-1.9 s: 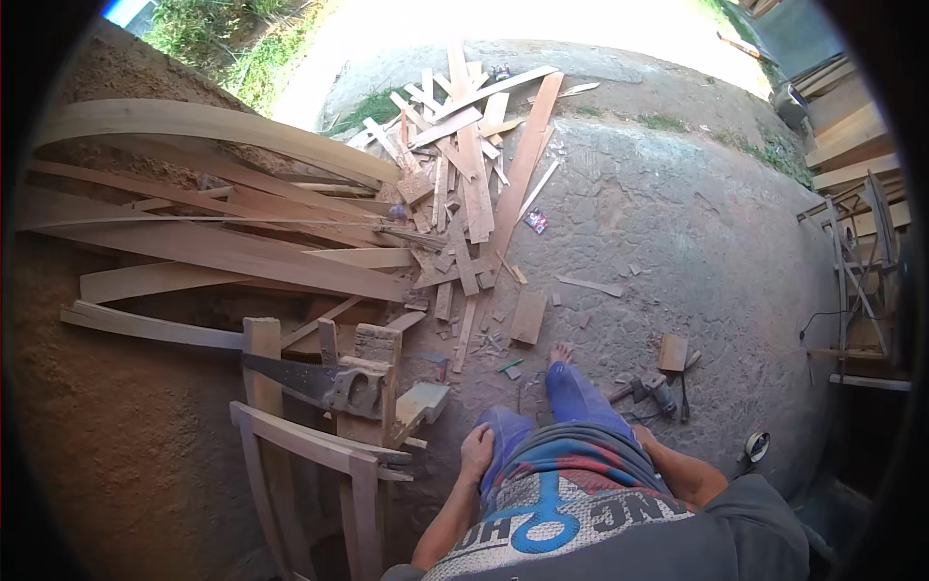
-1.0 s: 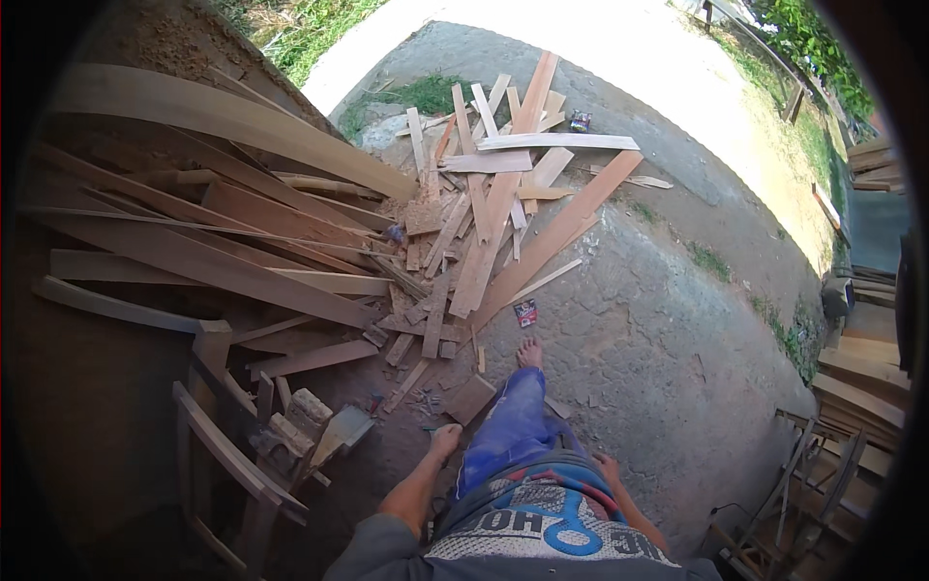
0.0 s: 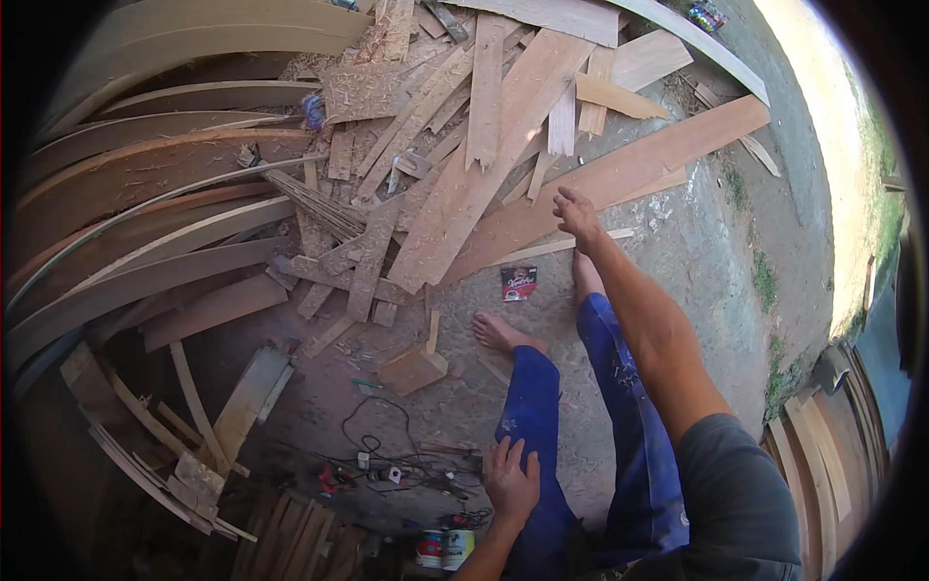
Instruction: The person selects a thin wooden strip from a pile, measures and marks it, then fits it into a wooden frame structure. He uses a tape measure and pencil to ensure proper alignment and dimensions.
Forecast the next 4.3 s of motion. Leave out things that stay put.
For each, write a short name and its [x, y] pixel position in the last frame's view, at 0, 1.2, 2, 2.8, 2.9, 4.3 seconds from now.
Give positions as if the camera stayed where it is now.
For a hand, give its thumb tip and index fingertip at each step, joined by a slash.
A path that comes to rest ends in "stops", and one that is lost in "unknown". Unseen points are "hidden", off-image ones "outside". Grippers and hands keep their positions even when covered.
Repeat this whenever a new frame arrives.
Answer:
thin pale pinkish slat: hidden hidden hidden [532, 310] [534, 312] [508, 233]
right hand: [556, 198]/[559, 189] [539, 193]/[539, 189] [504, 160]/[504, 155] [568, 217]/[559, 212] [569, 216]/[560, 212] [542, 125]/[558, 122]

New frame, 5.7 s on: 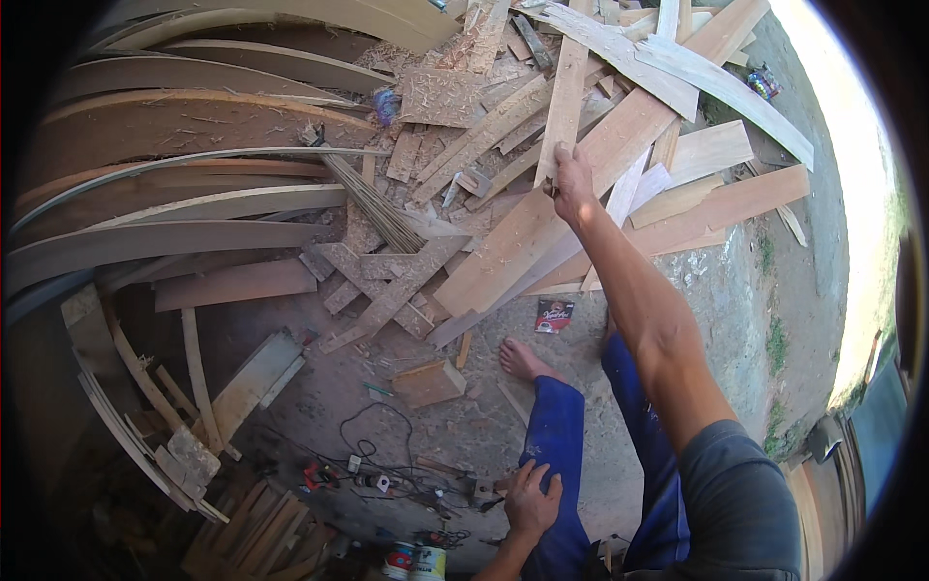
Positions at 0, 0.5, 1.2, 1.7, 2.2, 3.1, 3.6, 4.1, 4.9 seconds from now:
thin pale pinkish slat: [549, 264] [549, 264] [549, 264] [549, 264] [512, 319] [422, 379] stops
long narrow tan slat with notched end: [569, 80] [620, 108] [607, 116] stops
long wide pinkish plank: [602, 160] [602, 160] [579, 183] [687, 188] stops
wide reddish plank: [653, 240] [653, 240] [653, 240] [653, 240] [653, 240] [653, 240] [590, 239] [601, 262] [605, 286]
right hand: [565, 146]/[560, 143] [630, 219]/[606, 214] [468, 280]/[455, 251] [574, 287]/[564, 265] [562, 299]/[558, 297] [547, 286]/[524, 260] [480, 292]/[462, 269] [494, 322]/[493, 305] [513, 310]/[513, 310]

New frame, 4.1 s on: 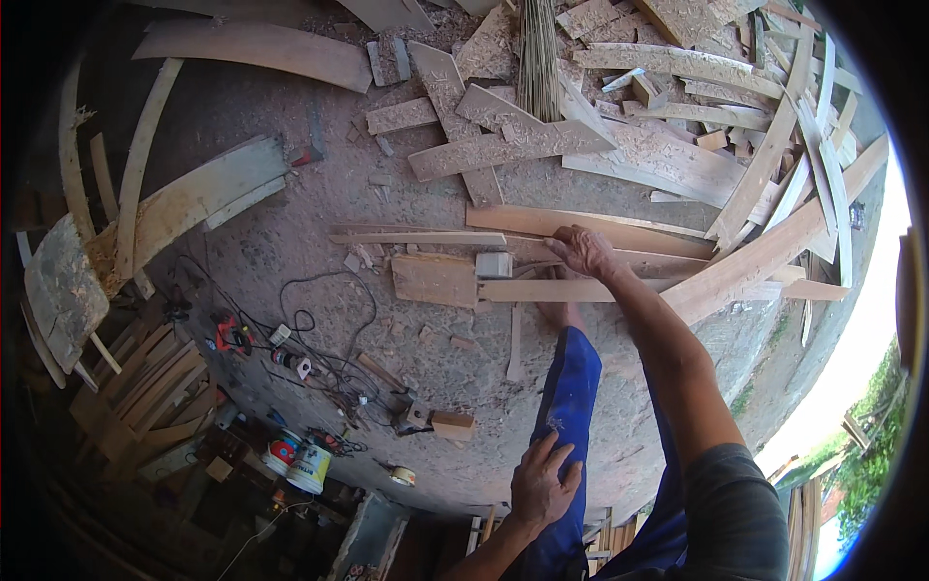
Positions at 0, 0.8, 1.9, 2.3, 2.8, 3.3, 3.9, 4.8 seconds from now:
wide reddish plank: [660, 241] [643, 267] [646, 263] [638, 251] [654, 243] [744, 279] stops
left hand: [578, 464]/[568, 445] [574, 463]/[566, 443] [570, 458]/[560, 440] [568, 453]/[558, 435] [566, 445]/[557, 428] [578, 436]/[563, 419] unknown
right hand: [555, 239]/[559, 221] [572, 237]/[568, 237] [583, 251]/[582, 239] [561, 252]/[559, 238] [562, 231]/[560, 204] [669, 397]/[671, 377] [655, 475]/[656, 454] [677, 480]/[682, 458]

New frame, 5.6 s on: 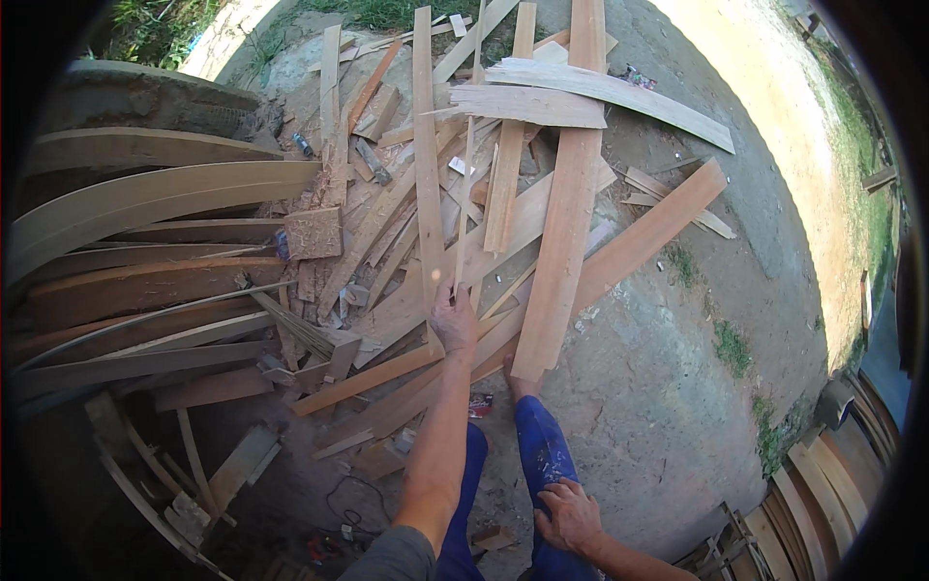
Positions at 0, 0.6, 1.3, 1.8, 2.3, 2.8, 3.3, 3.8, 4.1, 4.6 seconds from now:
long narrow white slat: [469, 153] [426, 122] stops
narrow light tan slat: [511, 134] [511, 134] [525, 156] [520, 230] [516, 215] [508, 210] stops
short broad pale board with broken end: [528, 106] [528, 106] [528, 106] [528, 106] [528, 106] [600, 167] [685, 326] outside hidden hidden
left hand: [461, 285]/[454, 271] [476, 249]/[468, 256] [514, 278]/[503, 281] [502, 378]/[492, 379] [508, 314]/[502, 310] [547, 227]/[538, 226] [533, 395]/[541, 391] [473, 540]/[480, 526] [421, 572]/[424, 557] [290, 574]/[281, 563]
right hand: [540, 516]/[543, 496] [538, 513]/[542, 492] [532, 517]/[537, 497] [530, 515]/[533, 495] [540, 507]/[544, 488] [547, 504]/[551, 484] [529, 503]/[534, 488] [463, 464]/[478, 429] [400, 519]/[390, 469] outside/[265, 560]

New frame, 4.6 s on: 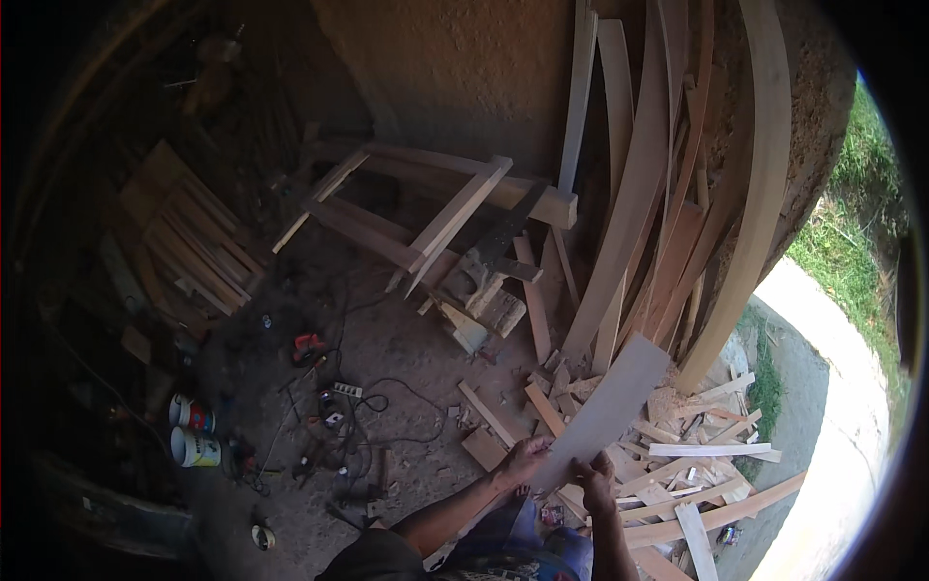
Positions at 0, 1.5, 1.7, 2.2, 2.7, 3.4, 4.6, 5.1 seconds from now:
long narrow white slat: [708, 450] [708, 450] [708, 450] [708, 450] [708, 450] [708, 450] [750, 439] [759, 477]
short broad pale board with broken end: [602, 411] [554, 526] [565, 549] [627, 573] [654, 568] outside [724, 485] [724, 485]
left hand: [553, 453]/[559, 445] [542, 529]/[540, 527] [556, 551]/[554, 550] [624, 579]/[621, 577] outside outside [804, 523]/[797, 527] [803, 523]/[798, 527]
right hand: [577, 460]/[582, 444] outside outside outside outside [794, 576]/[791, 574] [761, 447]/[757, 439] [752, 463]/[750, 452]

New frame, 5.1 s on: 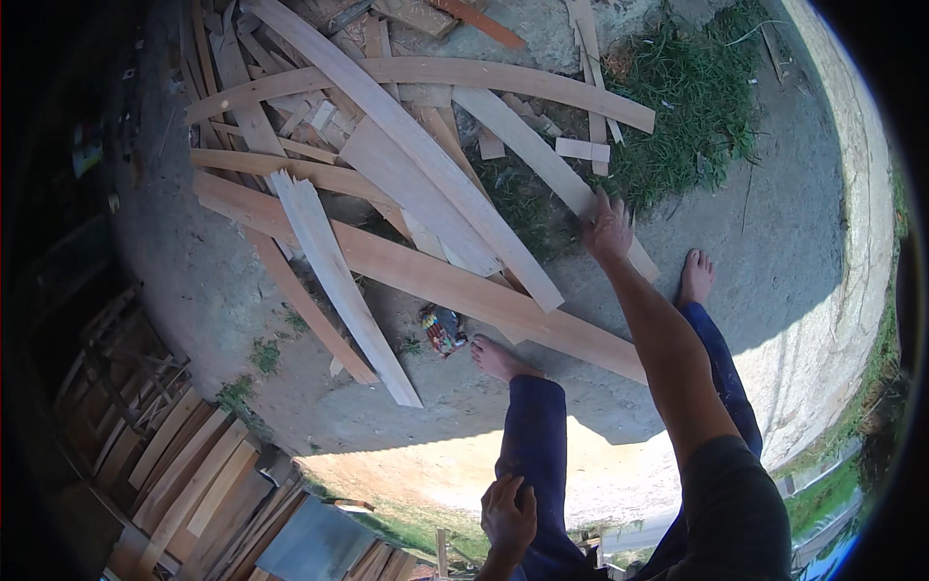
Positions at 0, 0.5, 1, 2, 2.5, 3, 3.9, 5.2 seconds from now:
tapered yellowish wooden strip: [556, 174] [588, 265] [740, 500] hidden hidden hidden hidden [201, 504]
left hand: [531, 489]/[521, 479] [531, 473]/[523, 464] [559, 459]/[556, 448] unknown
right hand: [584, 222]/[596, 195] [609, 266]/[613, 262] [746, 436]/[746, 414] unknown

